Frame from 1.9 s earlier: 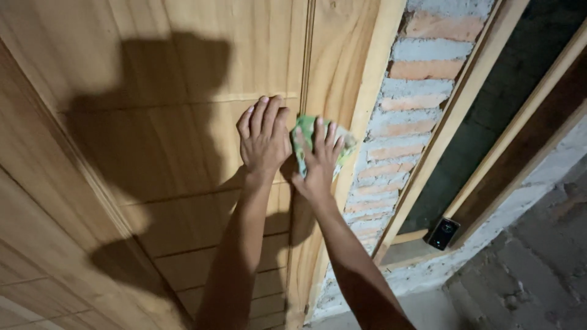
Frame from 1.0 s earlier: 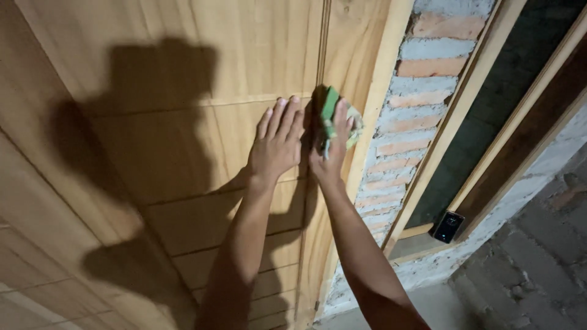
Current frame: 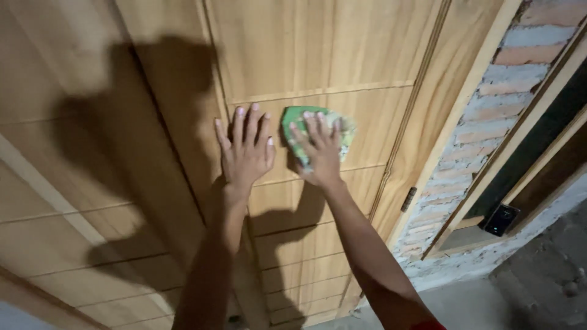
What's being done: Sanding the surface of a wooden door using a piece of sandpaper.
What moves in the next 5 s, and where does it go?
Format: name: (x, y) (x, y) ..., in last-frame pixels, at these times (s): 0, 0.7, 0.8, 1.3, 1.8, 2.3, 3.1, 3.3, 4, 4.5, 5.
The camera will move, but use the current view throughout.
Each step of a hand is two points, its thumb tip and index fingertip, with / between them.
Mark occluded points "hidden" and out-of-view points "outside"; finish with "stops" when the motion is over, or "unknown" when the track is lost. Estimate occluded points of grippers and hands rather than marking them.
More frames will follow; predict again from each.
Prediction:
green patterned sanding cloth: (316, 134) (290, 114) (299, 113) (393, 97) (281, 115) (338, 108) (305, 111) (327, 107) (343, 108) (308, 111) (382, 105)
left hand: (269, 138)/(266, 115) (281, 139)/(268, 113) (273, 143)/(270, 124) (271, 138)/(268, 119) (284, 143)/(274, 118) (272, 144)/(272, 125) (276, 152)/(272, 137) (274, 151)/(275, 133) (276, 153)/(276, 133) (275, 155)/(275, 135) (271, 154)/(272, 135)
right hand: (296, 155)/(292, 124) (265, 137)/(261, 101) (277, 136)/(275, 100) (369, 110)/(380, 82) (254, 130)/(253, 103) (310, 116)/(320, 91) (284, 128)/(286, 97) (301, 115)/(309, 90) (316, 114)/(325, 89) (282, 126)/(289, 97) (354, 120)/(369, 89)

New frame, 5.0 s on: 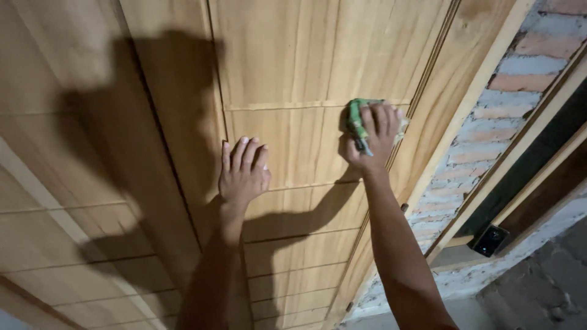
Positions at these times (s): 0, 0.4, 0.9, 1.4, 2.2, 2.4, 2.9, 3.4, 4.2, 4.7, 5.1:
green patterned sanding cloth: (376, 123) (390, 122) (398, 129) (255, 139) (227, 119) (231, 119) (237, 174) (231, 149) (242, 174) (240, 135) (233, 142)
left hand: (263, 165)/(265, 147) (259, 170)/(260, 149) (223, 156)/(222, 132) (210, 157)/(209, 132) (229, 165)/(223, 114) (237, 154)/(220, 117) (236, 198)/(227, 171) (235, 166)/(224, 136) (249, 196)/(236, 170) (252, 165)/(245, 134) (236, 175)/(223, 136)
right hand: (348, 136)/(363, 107) (368, 131)/(385, 103) (379, 130)/(410, 120) (228, 153)/(237, 123) (247, 132)/(246, 116) (252, 132)/(252, 112) (258, 125)/(255, 112) (260, 127)/(256, 115) (262, 132)/(258, 116) (259, 129)/(258, 117) (284, 134)/(302, 83)

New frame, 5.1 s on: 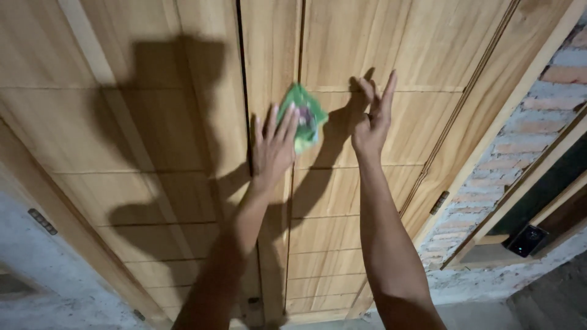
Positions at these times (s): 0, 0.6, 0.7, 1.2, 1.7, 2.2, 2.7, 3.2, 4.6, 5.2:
green patterned sanding cloth: (302, 116) (276, 104) (270, 90) (295, 106) (296, 105) (293, 128) (290, 140) (283, 127) (279, 106) (283, 117)
left hand: (300, 148)/(295, 110) (289, 138)/(268, 98) (269, 112)/(262, 83) (294, 130)/(296, 92) (297, 128)/(295, 90) (301, 148)/(296, 113) (290, 160)/(293, 125) (296, 148)/(288, 114) (294, 124)/(281, 90) (296, 138)/(283, 102)
right hand: (361, 109)/(389, 61) (324, 120)/(322, 94) (325, 118)/(324, 92) (329, 109)/(322, 91) (328, 109)/(320, 92) (332, 109)/(324, 92) (329, 111)/(321, 92) (329, 110)/(321, 93) stops

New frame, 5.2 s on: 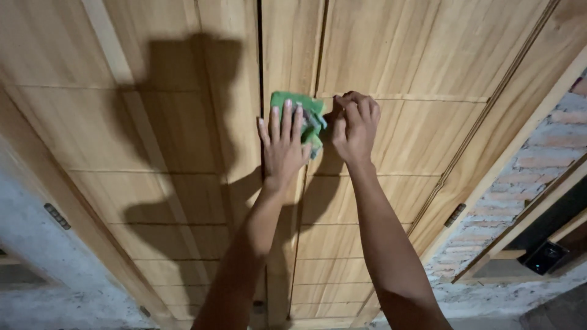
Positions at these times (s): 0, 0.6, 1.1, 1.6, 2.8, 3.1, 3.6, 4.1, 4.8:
green patterned sanding cloth: (298, 120) (297, 125) (304, 105) (292, 132) (273, 109) (269, 148) (268, 169) (270, 161) (270, 184)
left hand: (310, 141)/(299, 106) (309, 141)/(296, 110) (311, 130)/(305, 91) (305, 150)/(291, 119) (244, 136)/(242, 115) (240, 144)/(240, 126) (241, 157)/(239, 138) (241, 163)/(241, 148) (243, 164)/(240, 148)
right hand: (343, 116)/(340, 101) (344, 118)/(341, 101) (345, 118)/(342, 102) (337, 131)/(340, 102) (251, 125)/(254, 101) (248, 165)/(250, 146) (247, 182)/(250, 163) (252, 176)/(255, 158) (252, 197)/(255, 181)

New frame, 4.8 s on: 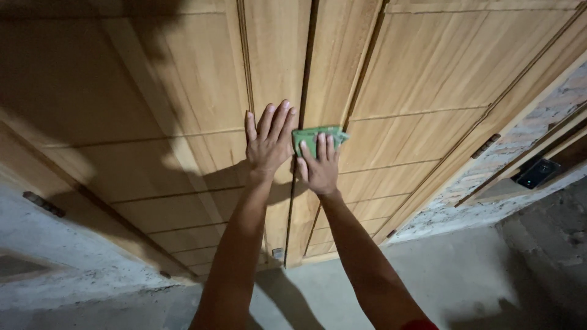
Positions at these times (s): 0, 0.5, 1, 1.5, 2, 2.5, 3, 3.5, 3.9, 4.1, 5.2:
green patterned sanding cloth: (318, 142) (323, 112) (330, 108) (333, 104) (319, 141) (331, 94) (358, 9) outside (359, 7) outside outside
left hand: (294, 125)/(293, 107) (293, 126)/(293, 108) (295, 126)/(294, 110) (293, 125)/(296, 108) (293, 122)/(294, 107) (292, 124)/(293, 107) (302, 109)/(305, 82) (312, 48)/(310, 7) (320, 37)/(318, 0) (311, 9)/outside outside
right hand: (300, 157)/(302, 140) (300, 131)/(304, 111) (307, 128)/(315, 106) (309, 127)/(315, 106) (304, 158)/(304, 141) (314, 115)/(316, 92) (332, 46)/(333, 8) (339, 29)/outside (334, 43)/(336, 2) (332, 6)/outside outside

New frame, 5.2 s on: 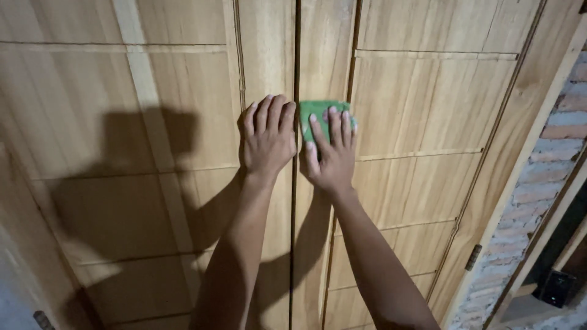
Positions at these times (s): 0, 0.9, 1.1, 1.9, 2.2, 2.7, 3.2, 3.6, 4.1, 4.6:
green patterned sanding cloth: (326, 122) (319, 70) (323, 58) (314, 46) (308, 74) (307, 66) (351, 56) (365, 54) (413, 57) (429, 61)
left hand: (286, 123)/(289, 102) (283, 113)/(286, 94) (277, 94)/(279, 80) (279, 89)/(276, 66) (274, 92)/(277, 59) (273, 93)/(278, 65) (274, 91)/(282, 67) (289, 97)/(287, 62) (324, 96)/(328, 62) (330, 97)/(333, 64)
right hand: (310, 143)/(311, 117) (305, 94)/(308, 63) (303, 84)/(307, 53) (296, 73)/(300, 36) (302, 109)/(285, 81) (302, 97)/(295, 65) (336, 79)/(346, 44) (352, 75)/(351, 45) (390, 84)/(402, 47) (401, 74)/(415, 45)

